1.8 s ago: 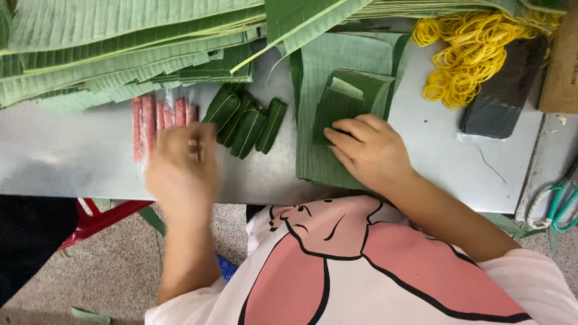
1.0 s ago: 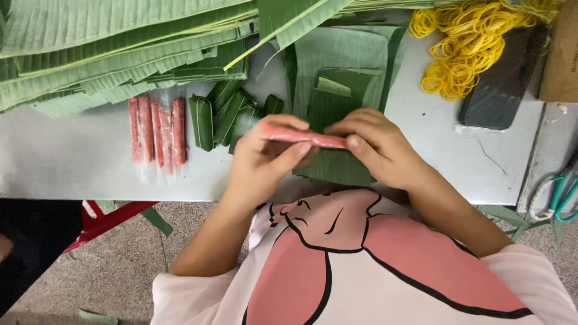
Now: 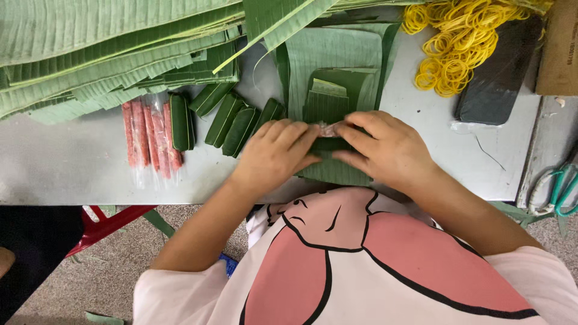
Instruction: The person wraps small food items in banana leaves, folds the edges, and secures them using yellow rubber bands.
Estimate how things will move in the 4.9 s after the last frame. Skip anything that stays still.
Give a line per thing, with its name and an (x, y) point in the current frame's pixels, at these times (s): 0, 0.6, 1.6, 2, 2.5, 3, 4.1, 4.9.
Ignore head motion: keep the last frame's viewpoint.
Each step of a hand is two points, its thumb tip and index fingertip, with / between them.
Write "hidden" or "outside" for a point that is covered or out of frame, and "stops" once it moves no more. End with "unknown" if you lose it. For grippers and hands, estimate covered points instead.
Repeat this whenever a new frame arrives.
banana leaf wrapper: (332, 57) (332, 57) (332, 57) (331, 97) (331, 83) (327, 68) (353, 120) (354, 151)
left hand: (314, 159)/(311, 132) (323, 127)/(322, 111) (334, 124)/(326, 113) (325, 140)/(327, 122) (320, 117)/(320, 99) (322, 94)/(320, 72) (348, 149)/(350, 86) (335, 147)/(376, 137)
right hand: (340, 154)/(341, 131) (344, 127)/(345, 108) (349, 130)/(356, 105) (341, 140)/(340, 118) (339, 112)/(336, 88) (347, 89)/(335, 70) (352, 161)/(348, 114) (343, 151)/(348, 133)

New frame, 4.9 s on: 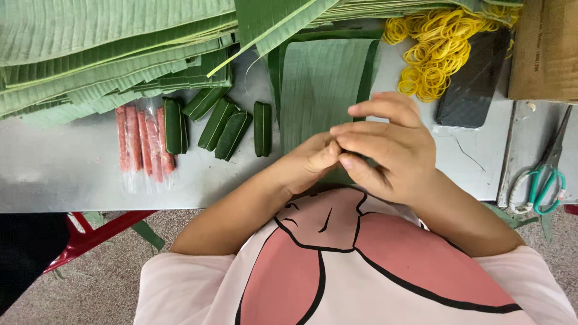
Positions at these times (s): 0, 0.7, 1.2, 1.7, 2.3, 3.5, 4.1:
banana leaf wrapper: (348, 155) (363, 155) (354, 149) (356, 144) (326, 118) (328, 122) (228, 148)
yellow rubber band: hidden hidden hidden hidden (335, 117) (317, 127) (226, 150)
left hand: (330, 152)/(369, 142) (347, 176)/(368, 122) (355, 183)/(344, 111) (354, 184)/(346, 100) (334, 157)/(311, 69) (349, 163)/(316, 81) (247, 182)/(226, 110)
right hand: (338, 155)/(343, 138) (383, 127)/(374, 118) (456, 54)/(462, 41) (492, 54)/(490, 47) (370, 166)/(362, 160) (346, 157)/(330, 126) (307, 58)/(286, 71)

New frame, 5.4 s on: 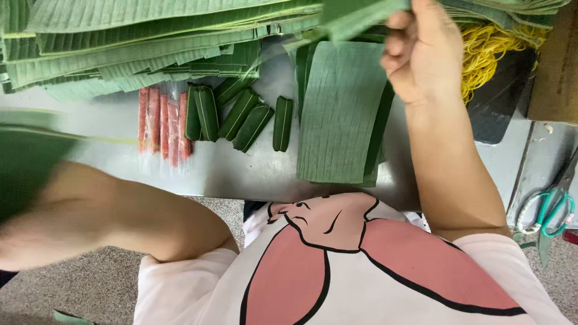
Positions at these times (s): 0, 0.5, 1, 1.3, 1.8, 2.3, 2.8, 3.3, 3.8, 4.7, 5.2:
dark banana leaf strip: (359, 14) (350, 157) (356, 178) (428, 90) (358, 98) (353, 98) (355, 88) stops
pink meat stick in plastic: (154, 119) (154, 119) (154, 119) (154, 119) (154, 119) (196, 116) (321, 135) (118, 113) (93, 126) stops
pink meat stick: (143, 120) (143, 120) (143, 120) (143, 120) (143, 120) (143, 120) (143, 120) (143, 120) (163, 121) (361, 116) (346, 115)
clear plastic sheet: hidden hidden hidden hidden hidden (173, 100) (334, 93) (367, 97) (337, 145) (367, 104) (343, 103)
left hand: (35, 137)/(37, 105) (322, 121)/(350, 122) (352, 182)/(340, 175) (339, 181)/(332, 131) (154, 115)/(133, 100) (219, 141)/(204, 129) (321, 127)/(331, 122) (143, 114)/(108, 103) (165, 127)/(151, 130) (357, 131)/(368, 112) (330, 112)/(327, 98)
right hand: outside/(408, 9) (354, 182)/(345, 156) (364, 161)/(370, 146) (424, 112)/(429, 96) (342, 150)/(331, 130) (333, 150)/(331, 123) (350, 141)/(342, 125) (399, 103)/(402, 97) (347, 131)/(346, 124) (353, 151)/(345, 142) (357, 110)/(361, 102)

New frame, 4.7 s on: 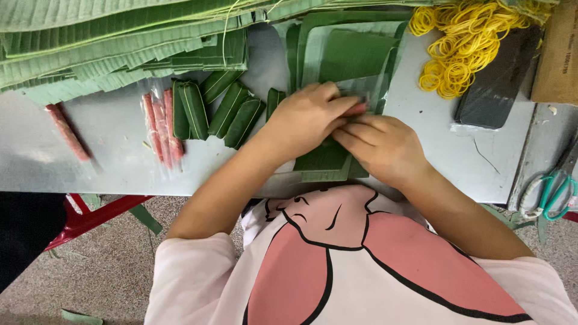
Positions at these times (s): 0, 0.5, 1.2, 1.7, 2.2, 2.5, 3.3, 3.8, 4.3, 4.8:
dark banana leaf strip: (348, 72) (348, 72) (350, 80) (351, 94) (358, 80) (363, 88) (363, 88) (361, 82) (359, 73) (343, 122)
pink meat stick: (354, 110) (338, 109) (329, 101) (358, 63) (341, 113) (339, 120) (345, 120) hidden hidden hidden
clear plastic sheet: (361, 95) (337, 95) (315, 100) (348, 55) (329, 107) (327, 114) (342, 121) hidden hidden hidden
left hand: (352, 124)/(362, 104) (323, 105)/(318, 91) (320, 167)/(332, 142) (336, 125)/(353, 114) (331, 141)/(334, 123) (328, 131)/(334, 111) (326, 120)/(318, 111) (340, 114)/(339, 102) (337, 108)/(335, 96) (324, 167)/(325, 156)
right hand: (348, 144)/(339, 136) (351, 102)/(355, 93) (351, 121)/(338, 97) (363, 79)/(363, 71) (359, 118)/(347, 116) (354, 132)/(337, 126) (355, 129)/(365, 128) (351, 126)/(355, 110) (353, 109)/(353, 89) (352, 157)/(345, 135)

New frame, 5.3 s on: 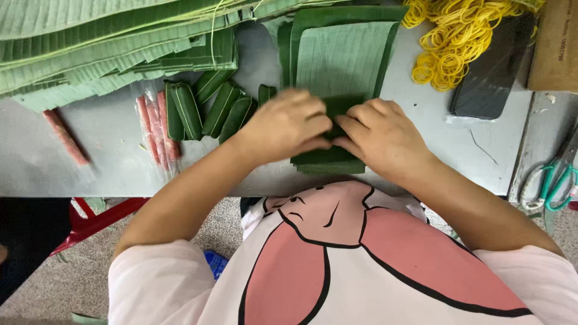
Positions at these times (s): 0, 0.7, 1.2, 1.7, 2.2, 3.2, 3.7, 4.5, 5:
banana leaf wrapper: (339, 81) (336, 72) (328, 46) (324, 78) (350, 131) (350, 152) (364, 148) (351, 137) (337, 126)
left hand: (323, 141)/(324, 121) (327, 114)/(322, 97) (320, 82)/(318, 57) (336, 96)/(331, 47) (346, 143)/(358, 92) (341, 156)/(380, 133) (345, 157)/(376, 114) (355, 174)/(337, 96) (325, 172)/(351, 86)
right hand: (337, 145)/(337, 121) (341, 114)/(341, 93) (343, 84)/(335, 60) (355, 85)/(355, 39) (351, 171)/(347, 119) (345, 167)/(348, 142) (384, 126)/(368, 112) (431, 51)/(431, 42) (368, 111)/(370, 112)

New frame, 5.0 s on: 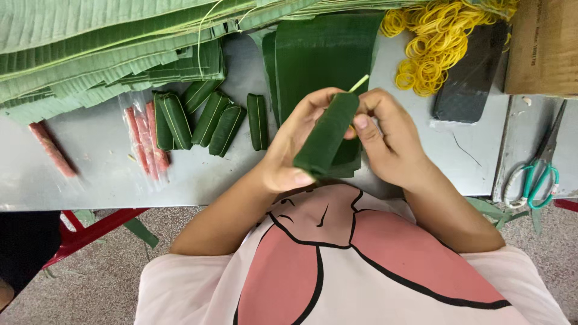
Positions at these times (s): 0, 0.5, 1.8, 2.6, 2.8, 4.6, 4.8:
banana leaf wrapper: (327, 134) (309, 119) (257, 92) (337, 141) (323, 180) (197, 119) hidden
yellow rubber band: hidden (331, 128) (308, 142) (352, 149) (338, 179) (192, 119) hidden
left hand: (317, 177)/(340, 93) (295, 152)/(321, 90) (271, 129)/(282, 74) (348, 183)/(331, 97) (316, 223)/(332, 134) outside (94, 138)/(106, 105)
right hand: (357, 117)/(359, 118) (334, 132)/(342, 129) (358, 196)/(353, 183) (352, 155)/(327, 124) (351, 142)/(332, 147) outside (288, 127)/(273, 125)

